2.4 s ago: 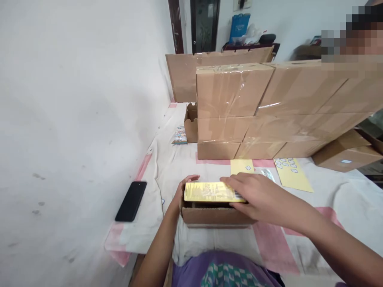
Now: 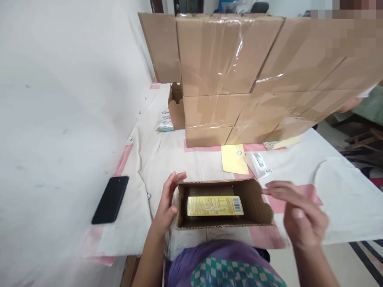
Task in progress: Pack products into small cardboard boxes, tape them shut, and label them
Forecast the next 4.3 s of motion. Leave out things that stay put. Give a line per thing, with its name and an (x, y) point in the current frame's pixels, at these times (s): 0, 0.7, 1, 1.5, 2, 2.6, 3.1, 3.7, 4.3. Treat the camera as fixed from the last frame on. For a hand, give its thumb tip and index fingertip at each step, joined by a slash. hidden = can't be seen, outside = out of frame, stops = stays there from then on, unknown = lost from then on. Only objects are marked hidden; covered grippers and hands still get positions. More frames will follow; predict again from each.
small cardboard box: (221, 205) (219, 204) (222, 206) (228, 203) (222, 201) (217, 201) (216, 203) (216, 201) (217, 198)
left hand: (171, 206)/(174, 171) (191, 201)/(182, 171) (192, 198)/(190, 189) (211, 217)/(211, 200) (231, 219)/(225, 187) (225, 213)/(226, 192) (222, 213)/(228, 192) (225, 212)/(230, 189) (227, 211)/(230, 187)
right hand: (287, 206)/(261, 194) (257, 229)/(238, 216) (251, 211)/(254, 192) (249, 207)/(253, 186) (249, 209)/(245, 193) (279, 185)/(272, 177) (265, 164)/(267, 170) (265, 160)/(269, 170) (266, 161)/(267, 168)

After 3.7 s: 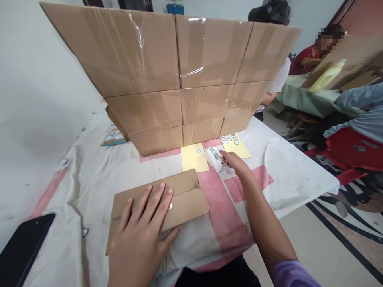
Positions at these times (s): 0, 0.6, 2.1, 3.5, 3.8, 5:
small cardboard box: (159, 209) (159, 205) (162, 201) stops

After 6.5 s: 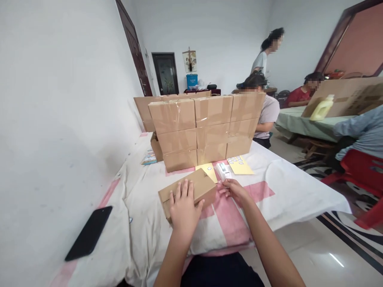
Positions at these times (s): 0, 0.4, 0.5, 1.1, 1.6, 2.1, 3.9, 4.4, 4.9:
small cardboard box: (188, 192) (188, 194) (188, 195) (188, 193) (190, 194) (195, 200) (196, 193) stops
strip of clear tape: (221, 183) (220, 182) (221, 182) (206, 181) (199, 182) stops
left hand: (198, 199)/(191, 182) (196, 200)/(189, 182) (190, 204)/(187, 186) (198, 201)/(186, 188) (205, 201)/(194, 192) (193, 186)/(198, 183) (195, 186)/(201, 181) (190, 185)/(199, 181) (191, 187)/(201, 185)
right hand: (221, 183)/(223, 184) (222, 179)/(225, 181) (222, 178)/(224, 181) (207, 181)/(213, 185) (200, 182)/(205, 182) (201, 183)/(205, 181) unknown

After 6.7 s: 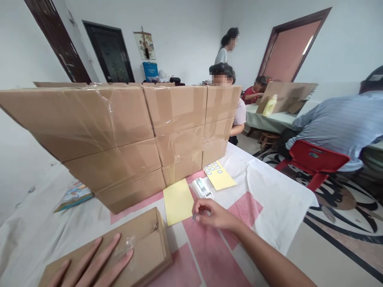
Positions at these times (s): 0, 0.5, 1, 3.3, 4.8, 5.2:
small cardboard box: hidden hidden (106, 263) (254, 164) (215, 148) hidden
small blue-edged label sticker: (195, 216) (186, 232) (184, 234) hidden hidden hidden
right hand: (195, 221)/(198, 216) (186, 242)/(188, 232) (185, 244)/(187, 235) (261, 173)/(265, 170) outside unknown

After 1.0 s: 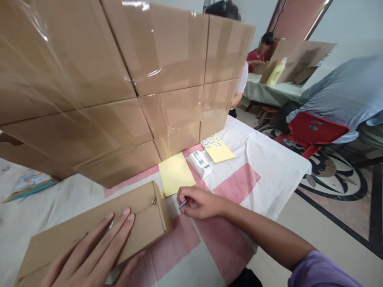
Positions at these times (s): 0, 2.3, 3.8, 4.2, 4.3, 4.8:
small cardboard box: (99, 238) (260, 134) (216, 115) hidden hidden hidden
small cardboard box: hidden hidden outside (67, 266) outside hidden
colorful blue product packet: (29, 185) (29, 185) hidden hidden hidden (51, 222)
left hand: (131, 250)/(132, 219) (120, 270)/(124, 249) unknown
right hand: (184, 214)/(185, 206) (265, 144)/(270, 141) outside unknown

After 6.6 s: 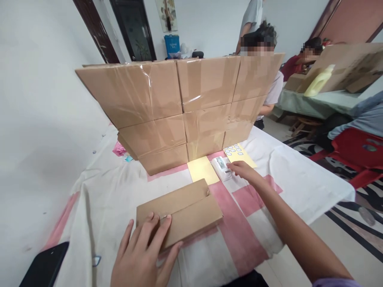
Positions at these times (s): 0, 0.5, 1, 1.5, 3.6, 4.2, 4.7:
white tape dispenser: (222, 167) (220, 167) (220, 167) (221, 168) (235, 169) stops
left hand: (179, 245)/(173, 217) (176, 240)/(169, 218) (173, 238)/(169, 218) (175, 236)/(169, 218) unknown
right hand: (229, 164)/(230, 170) (221, 162)/(227, 166) (221, 163)/(224, 163) (214, 170)/(221, 171) (249, 175)/(258, 181) (245, 171)/(249, 172) (245, 173)/(248, 170)

